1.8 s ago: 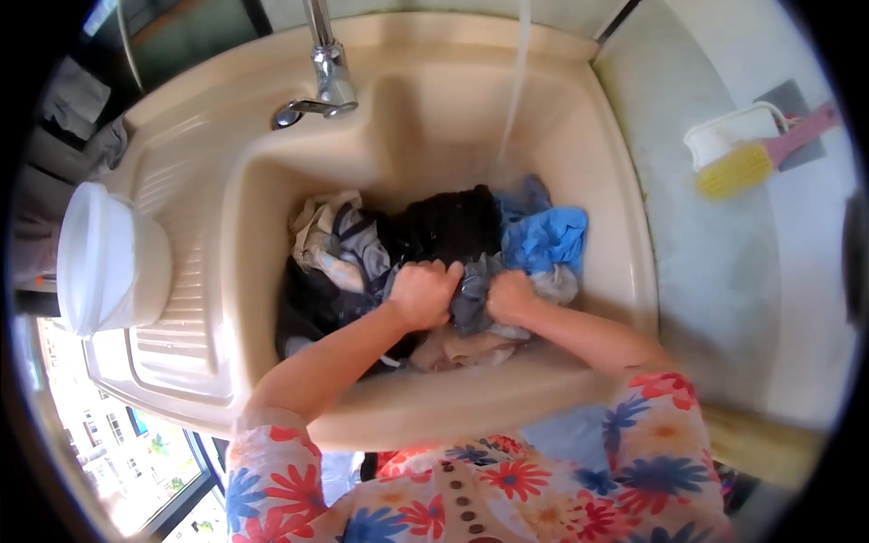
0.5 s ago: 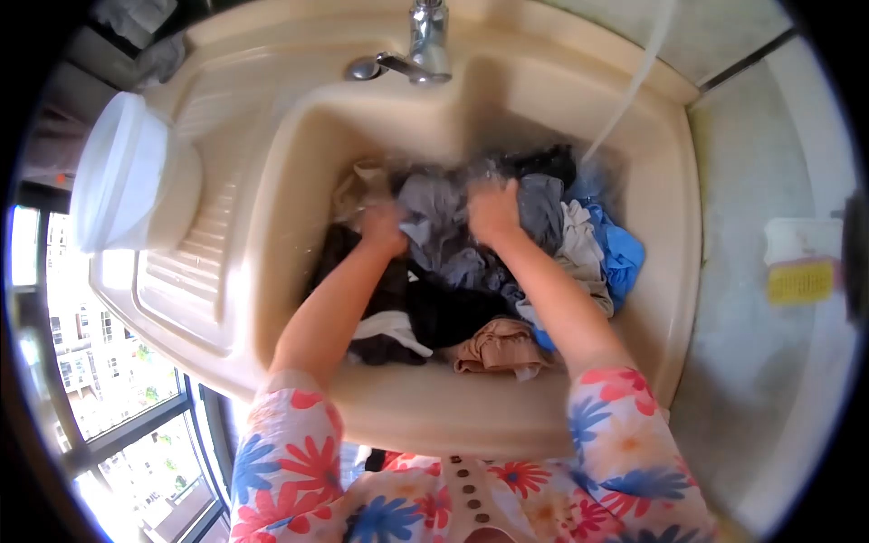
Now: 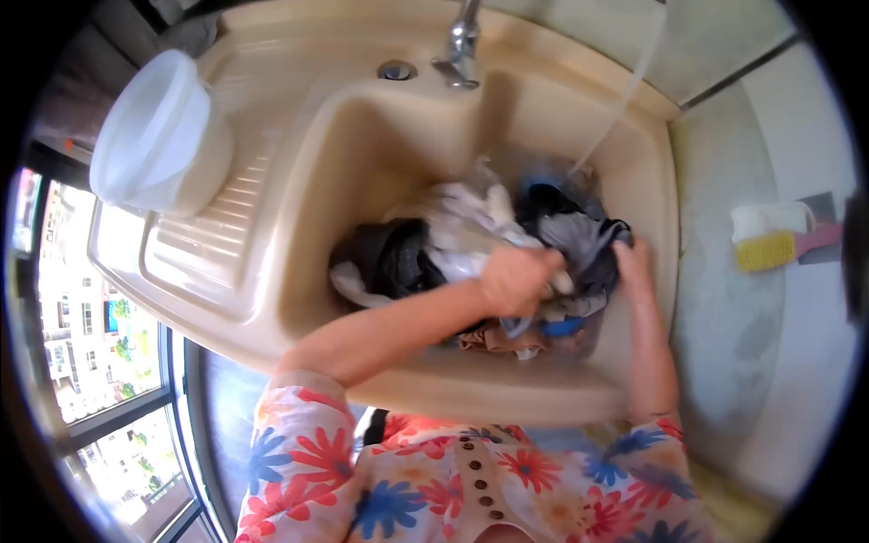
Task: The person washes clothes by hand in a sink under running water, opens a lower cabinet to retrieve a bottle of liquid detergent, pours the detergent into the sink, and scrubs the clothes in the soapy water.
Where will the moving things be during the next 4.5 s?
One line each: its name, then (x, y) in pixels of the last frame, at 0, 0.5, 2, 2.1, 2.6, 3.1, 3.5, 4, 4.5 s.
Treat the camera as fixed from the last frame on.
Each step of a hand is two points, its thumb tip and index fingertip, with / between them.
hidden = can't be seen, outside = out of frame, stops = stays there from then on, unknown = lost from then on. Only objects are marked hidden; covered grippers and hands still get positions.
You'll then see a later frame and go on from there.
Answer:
gray garment: (587, 254) (566, 190) (566, 190) (566, 190) hidden hidden hidden hidden hidden
cream patterned garment: (468, 233) (463, 236) (496, 220) (505, 222) (514, 196) stops
black garment: (401, 261) (401, 261) (401, 261) (401, 261) (442, 268) (424, 257) stops
white plastic bucket: (160, 138) (160, 138) (160, 138) (160, 138) (160, 138) (160, 138) (163, 124) (153, 120) (167, 126)
left hand: (531, 293)/(551, 267) (453, 267)/(452, 224) (460, 257)/(475, 218) (465, 232)/(474, 194) (389, 229)/(408, 184) (142, 58)/(156, 22) (107, 120)/(116, 101) (102, 100)/(110, 74) (109, 120)/(115, 99)
right hand: (608, 241)/(605, 228) (501, 230)/(501, 226) (491, 234)/(496, 215) (490, 204)/(494, 190) (563, 181)/(575, 162) (528, 199)/(514, 193) (208, 40)/(210, 42) (176, 180)/(192, 161) (160, 45)/(175, 68)

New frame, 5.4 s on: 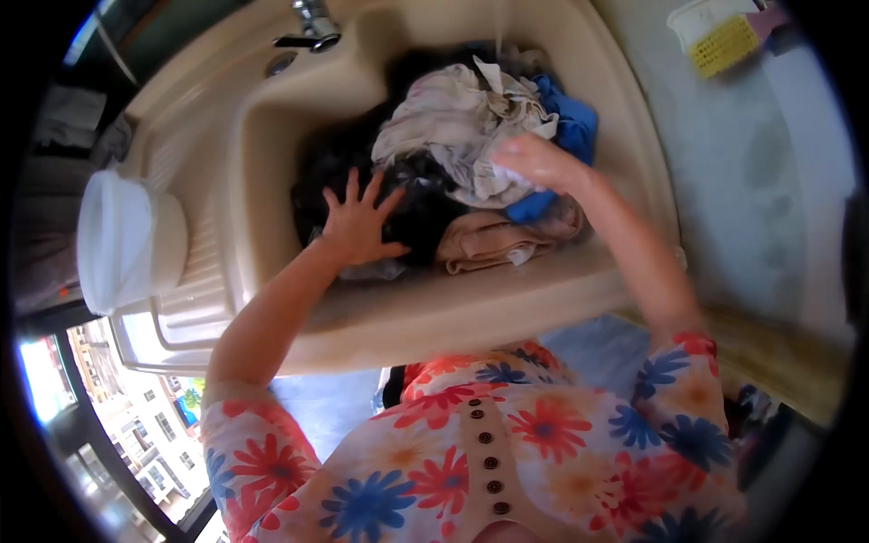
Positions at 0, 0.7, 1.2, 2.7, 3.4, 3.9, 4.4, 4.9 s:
tan garment: (496, 239) (496, 239) (496, 239) (515, 167) (444, 226) (416, 216) (430, 218) (445, 212)
cream patterned garment: (437, 119) (437, 119) (453, 96) (431, 91) stops
light gray-beige garment: (500, 143) (500, 143) (512, 140) (532, 82) (574, 115) (574, 115) (594, 155) (588, 133)
black garment: (394, 204) (335, 181) stops
small white cloth: (511, 172) (540, 158) (550, 150) (561, 124) (560, 138) (552, 141) (553, 131) hidden
left hand: (399, 248)/(398, 190) (486, 191)/(501, 159) (476, 107)/(472, 108) (501, 106)/(492, 97) (387, 242)/(373, 224) (521, 201)/(517, 181) (475, 199)/(471, 170) (466, 231)/(504, 171)
right hand: (490, 159)/(503, 176) (531, 141)/(532, 160) (543, 131)/(540, 151) (564, 114)/(561, 130) (557, 120)/(551, 139) (548, 124)/(544, 142) (555, 119)/(547, 137) (564, 114)/(553, 130)

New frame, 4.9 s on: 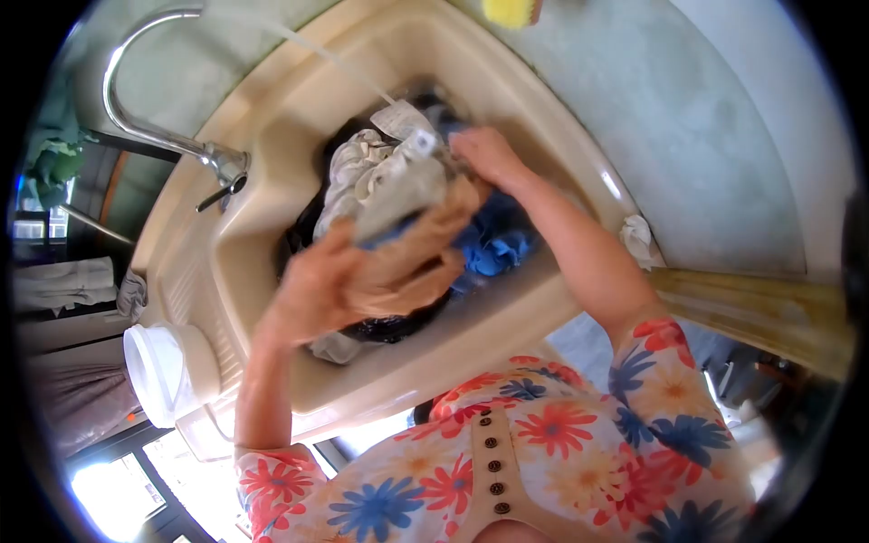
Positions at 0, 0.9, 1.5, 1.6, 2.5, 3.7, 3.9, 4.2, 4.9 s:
blue shirt: (494, 238) (442, 188) (391, 219) (388, 227) (367, 231) (350, 269) (363, 266) (373, 257) (374, 269)
tan garment: (407, 265) (418, 287) stops
light gray-beige garment: (405, 187) (395, 247) stops
small white cloth: hidden hidden (453, 158) hidden hidden hidden hidden hidden (364, 195)
left hand: (368, 308)/(374, 247) (416, 177)/(420, 166) (345, 266)/(354, 277) (350, 268)/(357, 280) (317, 261)/(292, 239) (272, 267)/(285, 264) (339, 263)/(339, 259) (386, 282)/(373, 262) (364, 298)/(335, 250)
right hand: (451, 138)/(455, 155) (466, 116)/(463, 136) (445, 143)/(447, 160) (404, 173)/(405, 179) (415, 193)/(428, 193) (396, 211)/(404, 222) (389, 214)/(397, 228) (392, 208)/(392, 204) (366, 204)/(371, 201)

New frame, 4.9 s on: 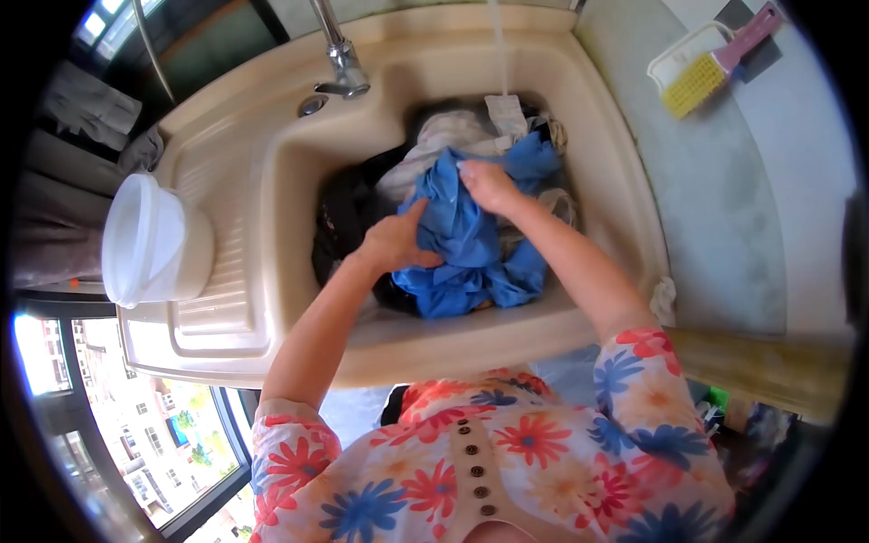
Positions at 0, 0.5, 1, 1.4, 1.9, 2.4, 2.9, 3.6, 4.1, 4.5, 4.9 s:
blue shirt: (462, 233) (451, 235) (453, 100) (462, 232) (462, 229) (481, 222) (477, 209) (485, 191) (454, 211) (491, 183) (491, 167)
left hand: (434, 256)/(420, 202) (406, 182)/(411, 154) unknown
right hand: (463, 177)/(464, 177) (485, 176)/(479, 168) (536, 58)/(534, 73) (509, 160)/(513, 169) (477, 192)/(476, 170) (504, 274)/(493, 260) (500, 228)/(499, 208) (442, 204)/(435, 199) (476, 187)/(469, 174) (550, 173)/(548, 161) (576, 170)/(569, 166)

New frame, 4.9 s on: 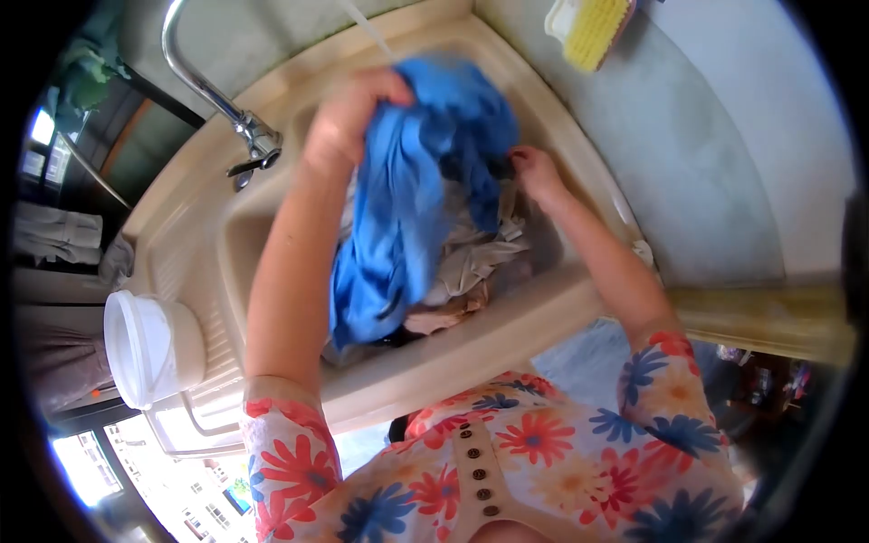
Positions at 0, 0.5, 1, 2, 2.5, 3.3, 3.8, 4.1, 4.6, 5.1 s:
blue shirt: (414, 190) (420, 245) (421, 253) (436, 251) (414, 259) (416, 266) (434, 248) (406, 230) (449, 223) (433, 230)
left hand: (399, 95)/(405, 93) (378, 315)/(371, 292) (378, 312)/(380, 289) (388, 247)/(380, 239) (331, 266)/(351, 253) (349, 244)/(368, 230) (405, 227)/(407, 209) (310, 192)/(326, 180) (406, 226)/(413, 223) (362, 226)/(378, 196)
right hand: (513, 156)/(506, 154) (455, 171)/(449, 166) (420, 213)/(412, 207) (451, 211)/(441, 196) (415, 163)/(411, 160) (396, 253)/(382, 242) (488, 156)/(492, 168) (518, 128)/(512, 128) (456, 195)/(438, 176) (461, 163)/(446, 154)

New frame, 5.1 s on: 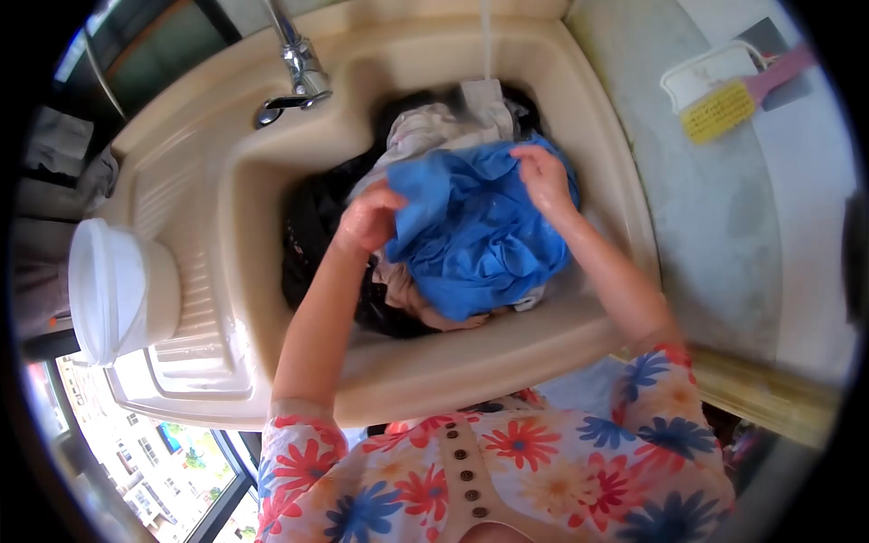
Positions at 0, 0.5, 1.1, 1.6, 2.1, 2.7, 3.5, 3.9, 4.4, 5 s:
blue shirt: (475, 231) (479, 234) (492, 213) (480, 240) (442, 215) (458, 213) (454, 231) (466, 231) (456, 261) (463, 246)
small white cloth: hidden hidden hidden hidden hidden hidden hidden (517, 279) (635, 196) hidden
left hand: (408, 208)/(429, 179) (423, 226)/(430, 200) (386, 173)/(395, 176) (386, 246)/(393, 249) (299, 191)/(312, 191) (398, 224)/(393, 197) (418, 288)/(418, 264) (442, 259)/(443, 243) (355, 216)/(367, 206) (383, 297)/(391, 280)
right hand: (516, 168)/(503, 154) (500, 178)/(495, 175) (678, 110)/(664, 112) (467, 199)/(451, 189) (471, 198)/(455, 192) (478, 282)/(467, 261) (496, 238)/(487, 234) (510, 282)/(503, 268) (600, 211)/(590, 205) (509, 178)/(505, 173)

